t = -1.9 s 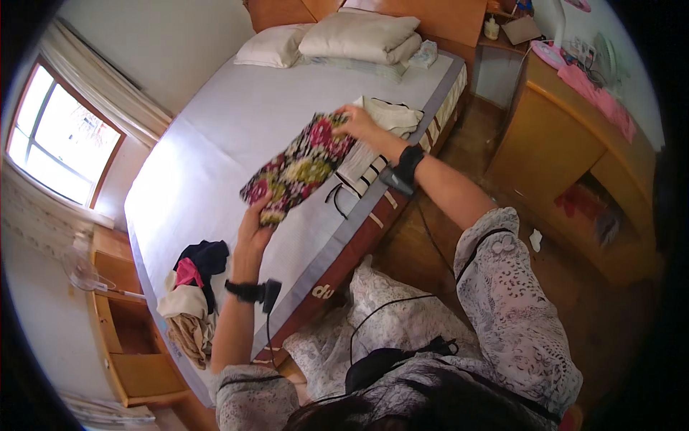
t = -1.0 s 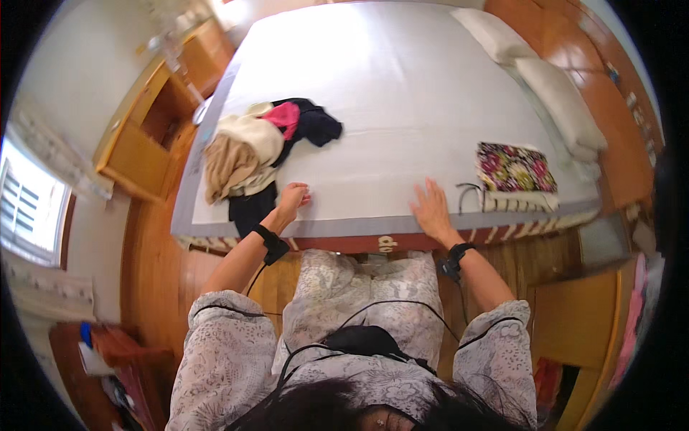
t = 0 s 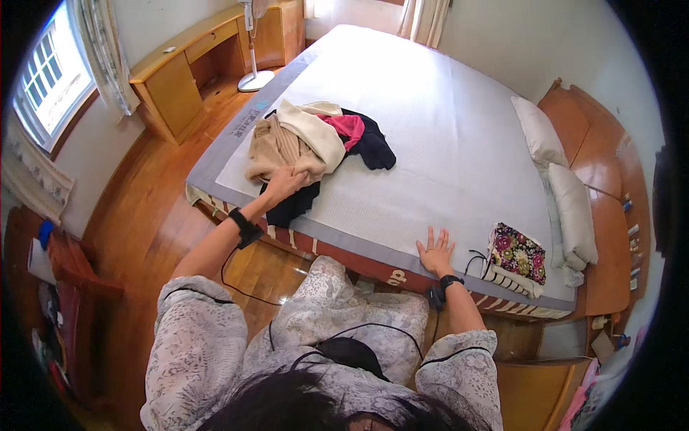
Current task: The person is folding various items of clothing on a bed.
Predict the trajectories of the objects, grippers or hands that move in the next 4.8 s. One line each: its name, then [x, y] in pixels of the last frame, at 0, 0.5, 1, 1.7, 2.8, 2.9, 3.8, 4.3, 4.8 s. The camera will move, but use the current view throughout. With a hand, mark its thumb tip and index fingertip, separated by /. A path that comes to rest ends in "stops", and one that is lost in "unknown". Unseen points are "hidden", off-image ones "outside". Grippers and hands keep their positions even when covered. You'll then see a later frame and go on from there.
tan knit polo shirt: [279, 152] [350, 307] [339, 303] [376, 366] [384, 354] [396, 371] [388, 318] [399, 325] [418, 310]
left hand: [305, 176]/[301, 183] [364, 207]/[359, 237] [365, 203]/[366, 225] outside outside/[383, 421] [414, 391]/[393, 382] [387, 292]/[395, 278] [386, 314]/[404, 301] [347, 332]/[357, 323]
right hand: [417, 244]/[433, 228] [369, 276]/[366, 251] [414, 280]/[403, 277] [380, 306]/[379, 290] [373, 321]/[368, 310] [392, 316]/[388, 307] [444, 270]/[427, 265] [445, 262]/[431, 261] [494, 246]/[480, 245]

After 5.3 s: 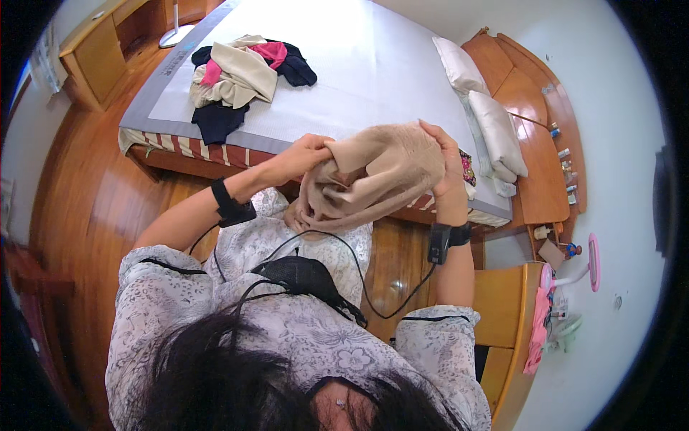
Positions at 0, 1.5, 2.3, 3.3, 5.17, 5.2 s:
tan knit polo shirt: [369, 176] [329, 150] [359, 151] [363, 183] [302, 160] [300, 161]
left hand: [338, 153]/[345, 158] [287, 89]/[315, 90] [333, 120]/[370, 126] [333, 207]/[321, 191] [292, 104]/[303, 111] [295, 105]/[306, 112]
right hand: [424, 123]/[411, 126] [404, 153]/[395, 151] [333, 172]/[329, 161] [343, 189]/[346, 153] [369, 175]/[374, 167] [363, 169]/[364, 163]

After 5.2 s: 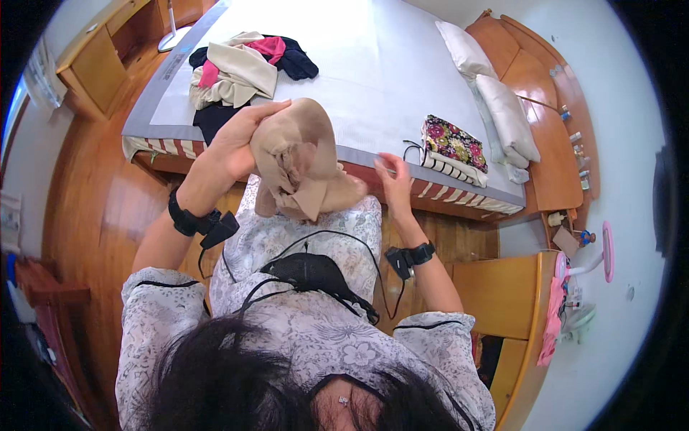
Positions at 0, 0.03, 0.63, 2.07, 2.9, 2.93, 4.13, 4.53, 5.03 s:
tan knit polo shirt: [301, 159] [299, 160] [304, 175] [344, 149] [335, 115] [332, 109] [379, 98] [351, 103] [337, 110]
left hand: [286, 102]/[298, 108] [289, 103]/[301, 109] [257, 117]/[267, 124] [292, 91]/[303, 100] [308, 16]/[307, 11] [313, 1]/outside outside [308, 8]/[307, 4] [276, 148]/[275, 139]
right hand: [376, 167]/[380, 159] [368, 162]/[369, 155] [369, 153]/[354, 150] [409, 114]/[400, 116] [423, 128]/[417, 114] [429, 124]/[421, 106] [565, 109]/[552, 90] [459, 54]/[454, 53] [388, 157]/[389, 160]

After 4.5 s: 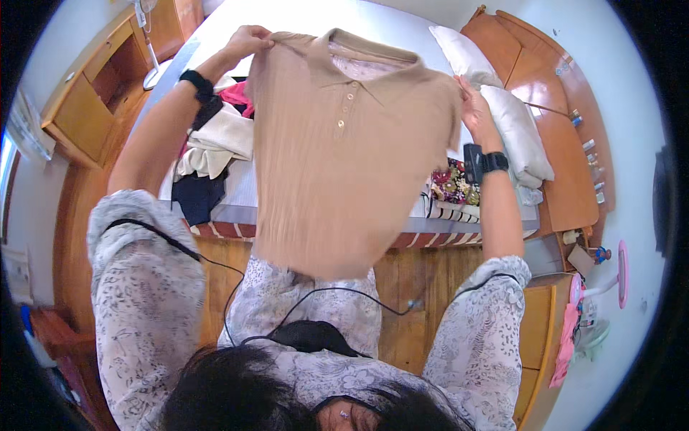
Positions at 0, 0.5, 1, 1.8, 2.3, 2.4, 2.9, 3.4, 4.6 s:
tan knit polo shirt: [339, 156] [325, 159] [326, 161] [325, 159] [325, 157] [327, 157] [326, 156] [328, 147] [327, 208]
left hand: [274, 44]/[273, 38] [263, 211]/[262, 200] [272, 221]/[270, 195] [267, 212]/[275, 191] [268, 211]/[270, 179] [268, 209]/[269, 177] [269, 207]/[266, 179] [259, 200]/[257, 197] [228, 276]/[239, 274]
right hand: [461, 78]/[454, 76] [388, 205]/[389, 206] [368, 217]/[373, 215] [365, 219]/[371, 211] [355, 239]/[364, 221] [358, 235]/[366, 219] [358, 231]/[365, 218] [395, 201]/[398, 200] [408, 283]/[403, 288]

